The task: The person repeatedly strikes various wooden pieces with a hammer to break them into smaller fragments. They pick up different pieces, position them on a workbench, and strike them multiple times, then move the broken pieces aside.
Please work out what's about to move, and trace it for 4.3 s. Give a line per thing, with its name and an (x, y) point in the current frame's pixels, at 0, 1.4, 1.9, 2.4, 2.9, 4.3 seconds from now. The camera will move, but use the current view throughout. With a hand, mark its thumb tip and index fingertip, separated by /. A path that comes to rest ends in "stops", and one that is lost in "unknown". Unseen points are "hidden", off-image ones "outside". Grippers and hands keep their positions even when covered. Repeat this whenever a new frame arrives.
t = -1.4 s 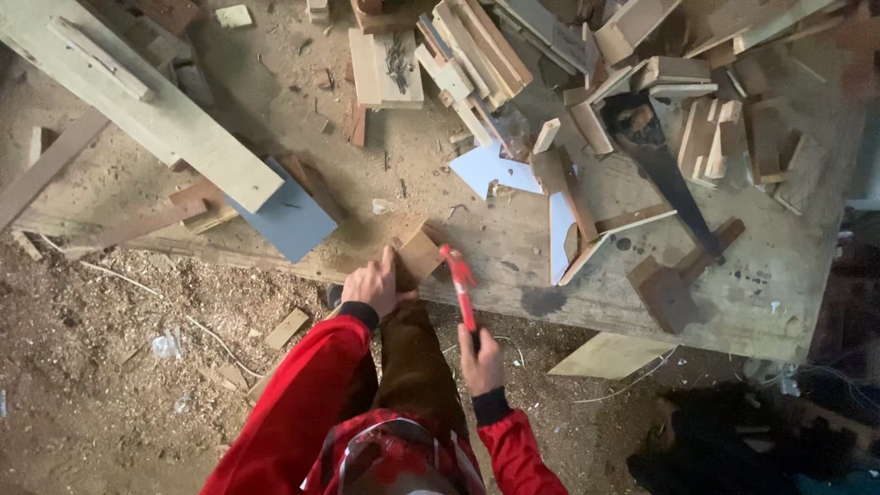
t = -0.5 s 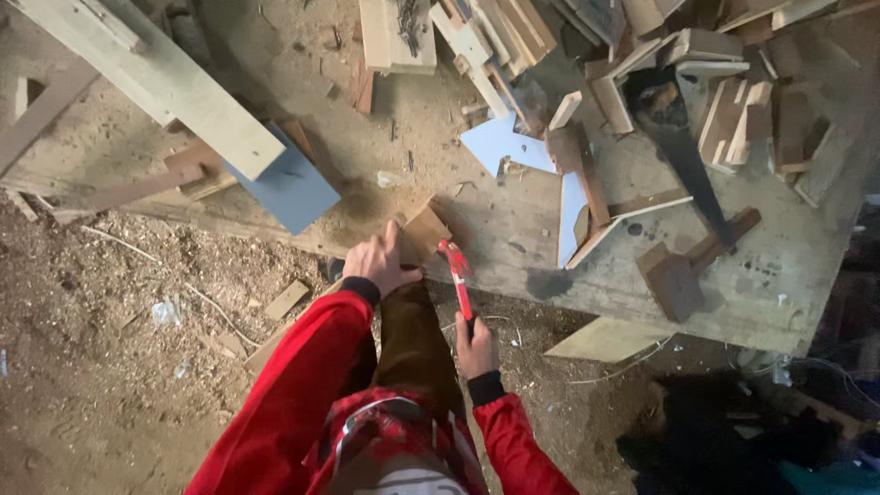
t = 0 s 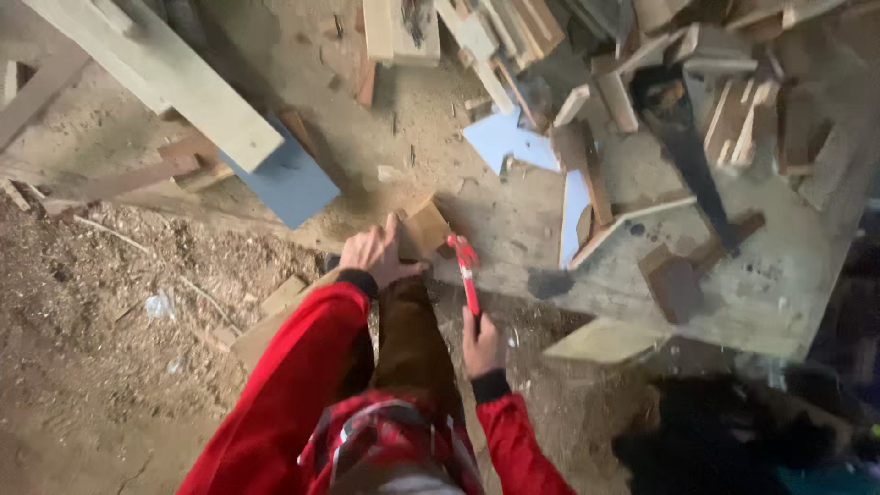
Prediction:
long brown plank with end block: (355, 275) (362, 281) (367, 280) (366, 286) (372, 291) (368, 283)
left hand: (422, 269)/(387, 209) (420, 270)/(388, 228) (410, 260)/(391, 217) (430, 276)/(385, 218) (419, 253)/(390, 205) (427, 270)/(390, 212)
right hand: (465, 305)/(468, 314) (466, 305)/(464, 316) (481, 302)/(477, 329) (486, 304)/(480, 329) (483, 313)/(481, 333) (468, 319)/(470, 323)

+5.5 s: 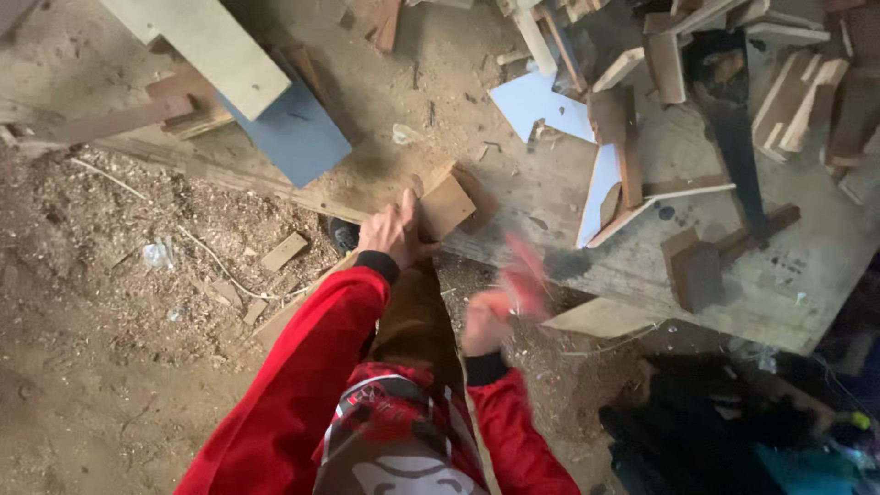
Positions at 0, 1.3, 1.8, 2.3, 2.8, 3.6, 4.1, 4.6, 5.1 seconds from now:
red claw hammer: (516, 286) (489, 235) (471, 192) (438, 119) (460, 116) (439, 111) (439, 111) (439, 111) (414, 111)
long brown plank with end block: (377, 258) (386, 209) (314, 24) (201, 260) outside outside (6, 52) (185, 158) (210, 300)
left hand: (429, 246)/(403, 189) (412, 213)/(398, 182) (300, 143)/(267, 107) (312, 174)/(287, 108) (207, 172)/(137, 49) (178, 120)/(192, 18) (231, 137)/(270, 74) (326, 187)/(348, 136) (330, 291)/(304, 216)
right hand: (485, 295)/(473, 293) (482, 277)/(480, 282) (462, 233)/(464, 247) (447, 161)/(455, 174) (441, 136)/(467, 129) (244, 93)/outside (306, 133)/(431, 91) (391, 170)/(484, 126) (409, 147)/(433, 114)

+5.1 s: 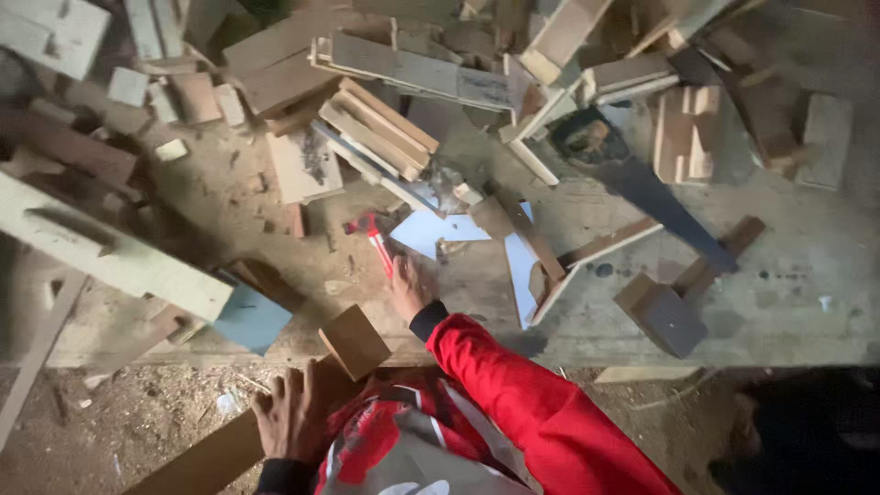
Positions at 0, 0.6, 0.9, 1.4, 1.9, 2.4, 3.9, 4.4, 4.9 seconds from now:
red claw hammer: (384, 256) (448, 304) (545, 370) (586, 356) (598, 328) (559, 320) (437, 315) (367, 335) (435, 360)
long brown plank with end block: (247, 437) (293, 406) (345, 341) (377, 321) (388, 339) (432, 340) (406, 312) stops
left hand: (340, 411)/(308, 360) (366, 393)/(343, 362) (420, 357)/(412, 315) (449, 341)/(447, 301) (462, 355)/(457, 316) (406, 359)/(396, 335) (291, 273)/(280, 266) (328, 353)/(331, 337) (408, 370)/(411, 359)
right hand: (389, 281)/(397, 253) (453, 328)/(462, 317) (537, 392)/(549, 392) (577, 371)/(588, 372) (594, 346)/(609, 342) (550, 329)/(562, 329) (430, 325)/(442, 329) (360, 352)/(369, 341) (429, 379)/(441, 361)

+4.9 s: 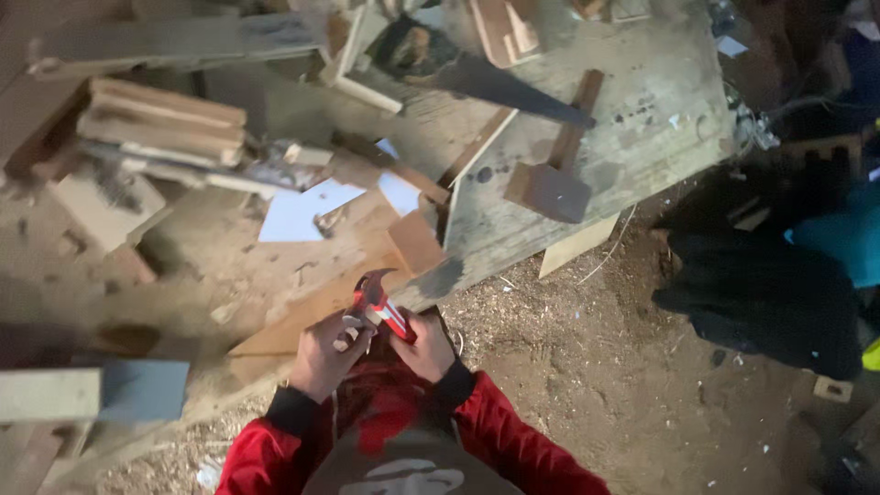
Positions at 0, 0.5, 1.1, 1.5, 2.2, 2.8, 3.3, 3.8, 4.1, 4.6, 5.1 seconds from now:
red claw hammer: (389, 315) (551, 240) (549, 197) (586, 36) outside outside (581, 14) (444, 220) (397, 247) (366, 293) (392, 285)
short thick wooden block: hidden hidden outside outside outside outside outside (395, 263) (319, 333) (270, 320) (269, 307)
left hand: (368, 337)/(367, 327) (468, 251)/(468, 243) (544, 229)/(541, 207) (463, 173)/(467, 175) (429, 123)/(427, 123) (433, 138)/(424, 133) (463, 131)/(463, 120) (387, 281)/(372, 287) (320, 336)/(315, 338) (272, 322)/(257, 334) (255, 305)/(254, 317)
right hand: (393, 334)/(396, 314) (539, 250)/(538, 247) (548, 212)/(546, 211) (582, 40)/(582, 51) outside outside outside (418, 216)/(414, 230) (378, 258)/(377, 264) (356, 310)/(368, 316) (373, 291)/(373, 302)

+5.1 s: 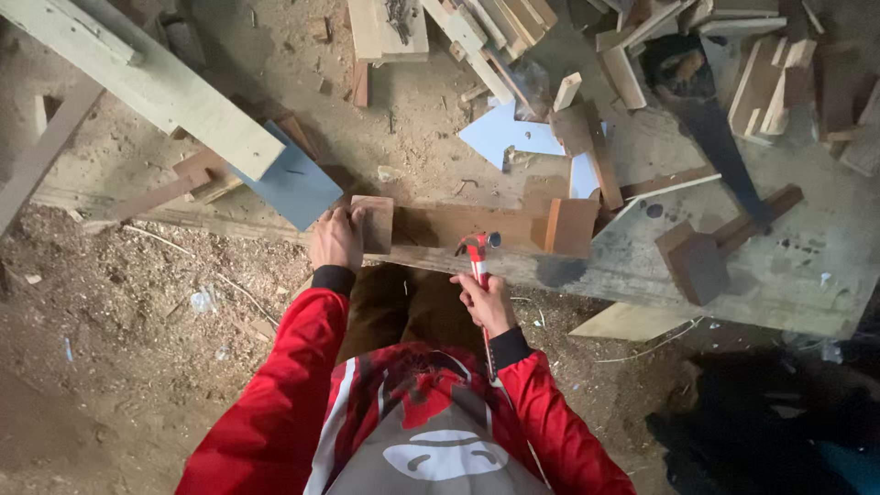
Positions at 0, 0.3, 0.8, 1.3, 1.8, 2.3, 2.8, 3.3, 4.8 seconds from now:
red claw hammer: (481, 282) (472, 275) (466, 271) (448, 249) (442, 250) (465, 265) (445, 265) (426, 265) (433, 262)
short thick wooden block: (371, 224) (368, 223) (391, 239) (398, 225) (398, 233) (389, 233) stops
left hand: (357, 210)/(345, 219) (365, 215)/(341, 217) (360, 239)/(390, 235) (374, 242)/(370, 246) (387, 255)/(372, 225) (398, 269)/(361, 213) (381, 263)/(366, 197) stops
right hand: (463, 275)/(452, 282) (454, 272)/(445, 279) (436, 262)/(437, 255) (426, 258)/(435, 246) (422, 248)/(431, 244) (453, 275)/(453, 276) (440, 288)/(447, 279) (431, 291)/(442, 285) (442, 279)/(450, 273)

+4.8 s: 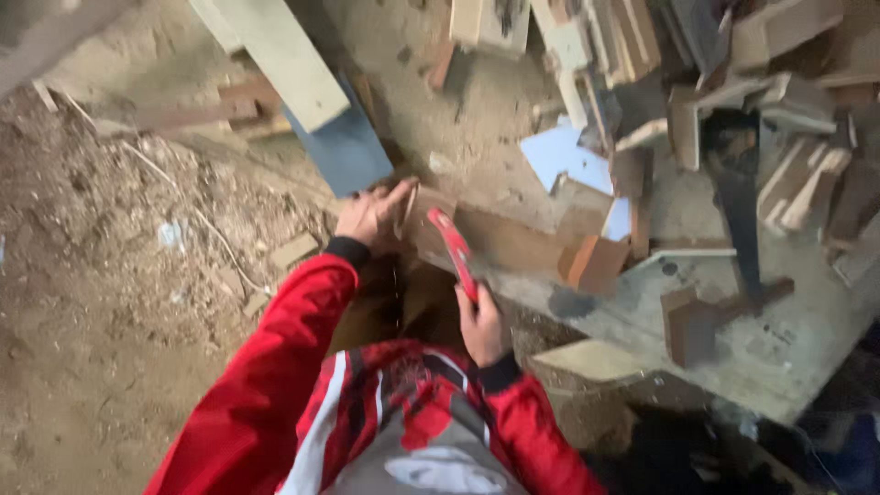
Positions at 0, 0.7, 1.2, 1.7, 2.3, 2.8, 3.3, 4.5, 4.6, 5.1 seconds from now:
red claw hammer: (459, 261) (520, 337) (500, 328) (505, 269) (489, 229) (504, 202) (495, 166) (575, 112) (580, 111) (596, 126)
short thick wooden block: (430, 219) (435, 213) (435, 216) (432, 220) (437, 254) (462, 207) (479, 145) (497, 118) stops
left hand: (409, 239)/(418, 171) (410, 245)/(418, 172) (414, 246)/(420, 172) (396, 239)/(417, 210) (404, 281)/(426, 224) (391, 237)/(402, 214) (361, 156)/(375, 136) outside outside outside
right hand: (464, 281)/(471, 277) (492, 308)/(486, 299) (469, 303)/(469, 299) (493, 290)/(496, 291) (450, 265)/(470, 253) (468, 219)/(485, 218) (474, 181)/(483, 178) (577, 113)/(584, 122) (577, 116)/(579, 125) (587, 136)/(585, 142)

